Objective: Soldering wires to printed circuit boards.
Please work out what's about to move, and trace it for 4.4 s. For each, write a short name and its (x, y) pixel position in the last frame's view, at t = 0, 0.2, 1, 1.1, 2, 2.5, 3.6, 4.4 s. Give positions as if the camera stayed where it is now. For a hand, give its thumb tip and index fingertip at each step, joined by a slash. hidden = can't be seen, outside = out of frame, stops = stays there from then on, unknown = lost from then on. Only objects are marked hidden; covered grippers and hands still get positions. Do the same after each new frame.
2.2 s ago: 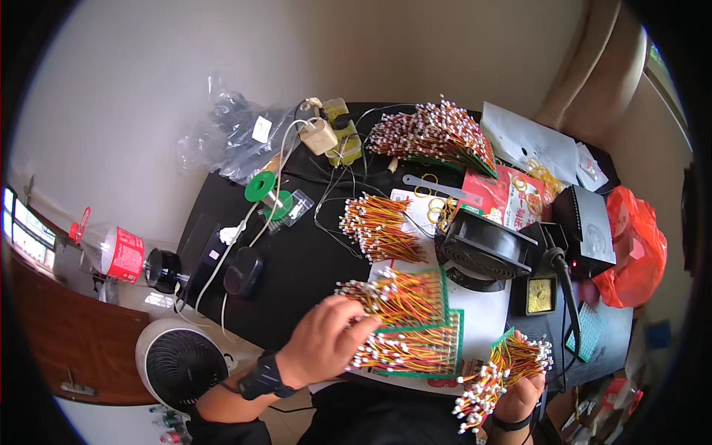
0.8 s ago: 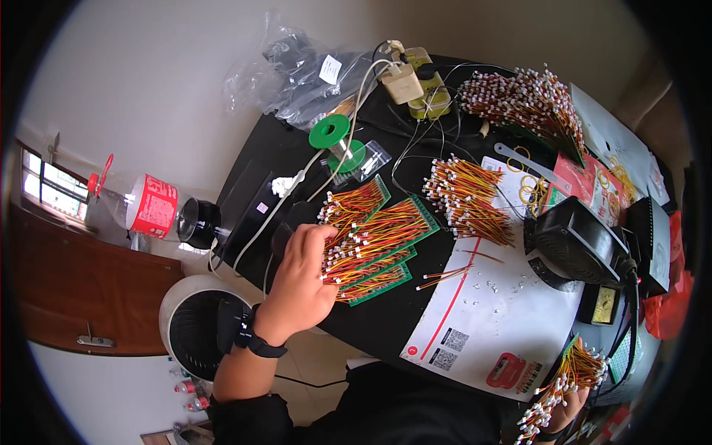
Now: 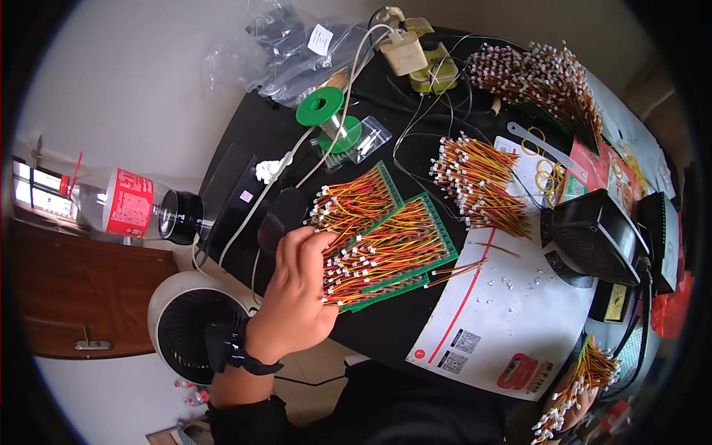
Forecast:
stack of wired green circuit boards: (380, 239) (386, 239) (387, 252) (375, 237) (248, 119) (242, 132) (253, 121) (278, 129)
single wired green circuit board: (582, 382) (589, 385) (582, 364) (578, 361) (574, 353) (572, 354) (562, 365) (529, 350)
left hand: (318, 294)/(327, 234) (334, 298)/(334, 235) (338, 279)/(348, 255) (325, 275)/(326, 246) (225, 142)/(225, 119) (224, 152)/(230, 141) (236, 103)/(235, 104) (484, 405)/(500, 395)
right hand: (566, 393)/(587, 371) (565, 393)/(587, 371) (557, 381)/(586, 354) (568, 382)/(578, 345) (575, 372)/(579, 340) (573, 374)/(578, 339) (573, 373)/(581, 350) (552, 375)/(569, 345)

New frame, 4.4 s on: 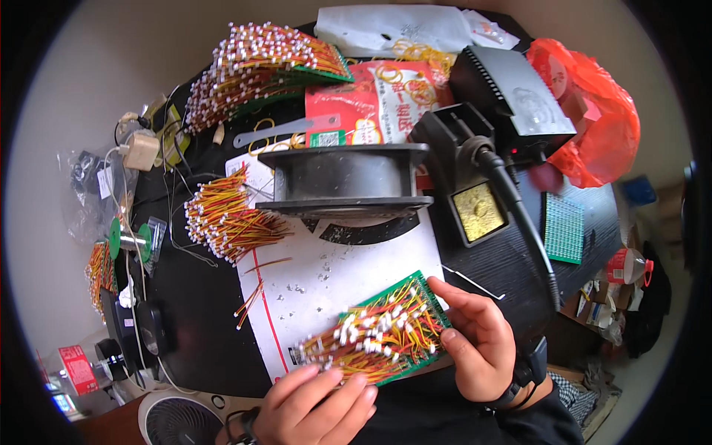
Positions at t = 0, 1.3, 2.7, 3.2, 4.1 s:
left hand: (362, 405)/(366, 393) (359, 365)/(363, 354) (349, 331)/(342, 326) (349, 335)/(346, 324) (353, 350)/(346, 345)
right hand: (447, 333)/(443, 295) (389, 332)/(394, 283) (396, 339)/(379, 305) (391, 341)/(376, 305) (383, 352)/(372, 309)

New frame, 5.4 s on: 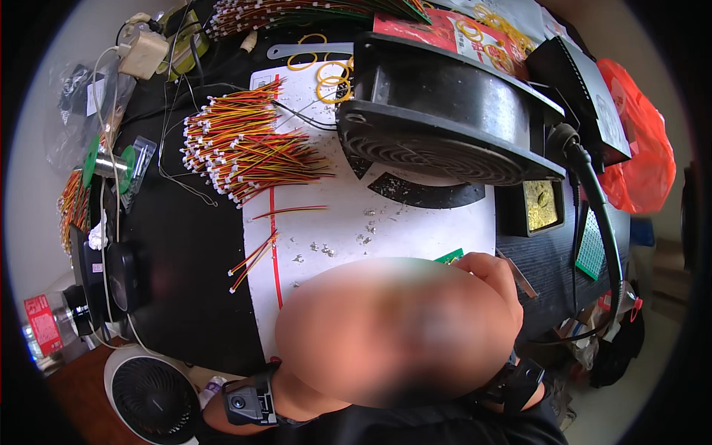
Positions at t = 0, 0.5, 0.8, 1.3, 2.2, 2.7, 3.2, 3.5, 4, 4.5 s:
single wired green circuit board: (428, 306) (420, 310) (423, 308) (415, 299) (413, 293) (407, 293) (406, 284) (403, 284) (409, 284) (417, 284)
black soldering iron: (580, 162) (580, 162) (580, 162) (580, 162) (580, 162) (580, 162) (580, 162) (599, 189) (619, 272) (482, 364)
left hand: (403, 331)/(391, 312) (396, 322)/(383, 320) (398, 326)/(386, 318) (382, 314)/(372, 304) (371, 310)/(365, 298) (405, 353)/(408, 331) (410, 335)/(416, 309) (412, 339)/(434, 307) (423, 337)/(433, 300) (385, 314)/(392, 299)
right hand: (426, 311)/(434, 277) (449, 285)/(456, 275) (453, 282)/(459, 272) (450, 275)/(462, 258) (438, 280)/(488, 240) (599, 253)/(587, 199) (589, 248)/(574, 214) (625, 217)/(600, 185) (590, 284)/(617, 266) (480, 393)/(500, 370)

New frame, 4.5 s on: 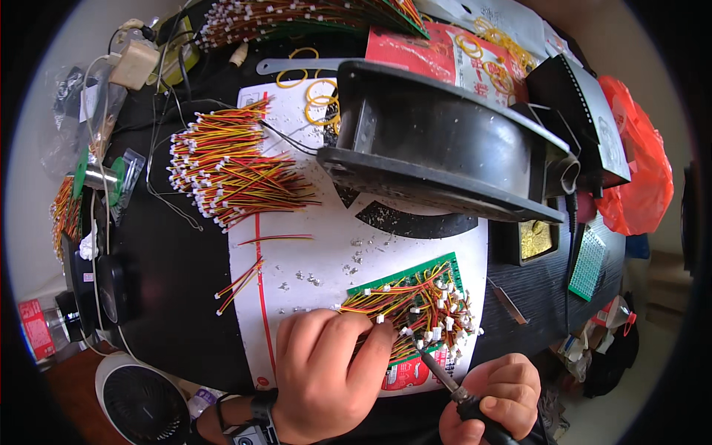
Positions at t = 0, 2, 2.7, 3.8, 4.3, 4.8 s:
black soldering iron: (469, 406) (472, 380) (456, 366) (465, 371) stops
right hand: (467, 426)/(489, 404) (472, 403)/(497, 380) (466, 398)/(492, 372) (466, 404)/(491, 376) stops

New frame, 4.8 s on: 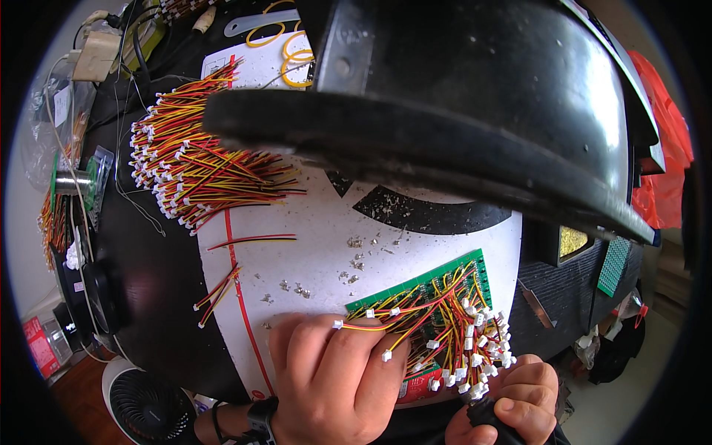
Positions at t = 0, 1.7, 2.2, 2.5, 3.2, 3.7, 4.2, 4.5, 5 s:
single wired green circuit board: (427, 320) (437, 323) (405, 332) stops
black soldering iron: (482, 412) (488, 426) (479, 439) (470, 442) (469, 438) (471, 433) (469, 436) (474, 443) outside
strand of solder wire: (117, 187) (117, 187) (117, 187) (117, 187) (152, 143) (123, 170) (116, 237) (116, 248) (157, 330)
left hand: (381, 347)/(389, 340) (378, 372)/(384, 368) (154, 347)/(145, 340) (142, 285)/(131, 271) (148, 72)/(137, 81) (62, 108)/(60, 91) (82, 253)/(26, 203) (254, 180)/(260, 110) (244, 434)/(236, 430)
right hand: (475, 435)/(510, 399) (489, 444)/(518, 423) outside/(503, 430) outside/(494, 431) (472, 442)/(491, 431) (470, 438)/(491, 429) (466, 442)/(489, 431) (469, 443)/(491, 432) outside/(503, 439)

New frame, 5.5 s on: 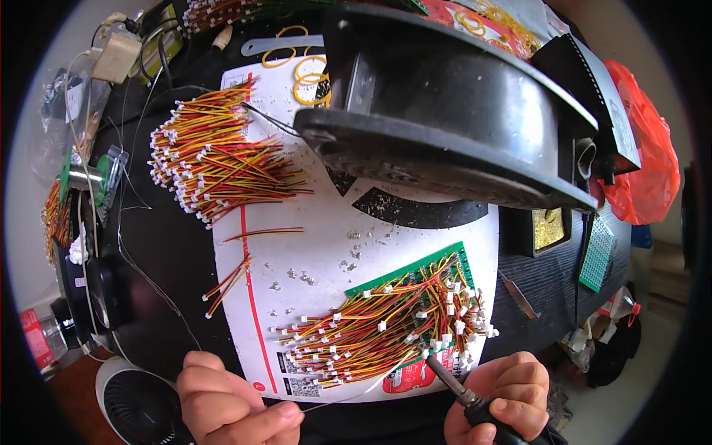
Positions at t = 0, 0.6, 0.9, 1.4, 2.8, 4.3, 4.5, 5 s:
strand of solder wire: (184, 323) (185, 325) (189, 322) (191, 326) (195, 323) (195, 318) (178, 327) (116, 287)
left hand: (275, 411)/(275, 412) (296, 400)/(302, 400) (302, 396)/(309, 395) (310, 400)/(314, 397) (310, 401)/(312, 399) (305, 396)/(311, 391) (279, 415)/(273, 411) (153, 385)/(151, 377)
right hand: (480, 436)/(502, 410) (478, 420)/(504, 387) (477, 422)/(505, 391) (477, 426)/(507, 397) (476, 428)/(505, 395) (474, 421)/(504, 386) (475, 432)/(508, 397) (482, 428)/(509, 397)

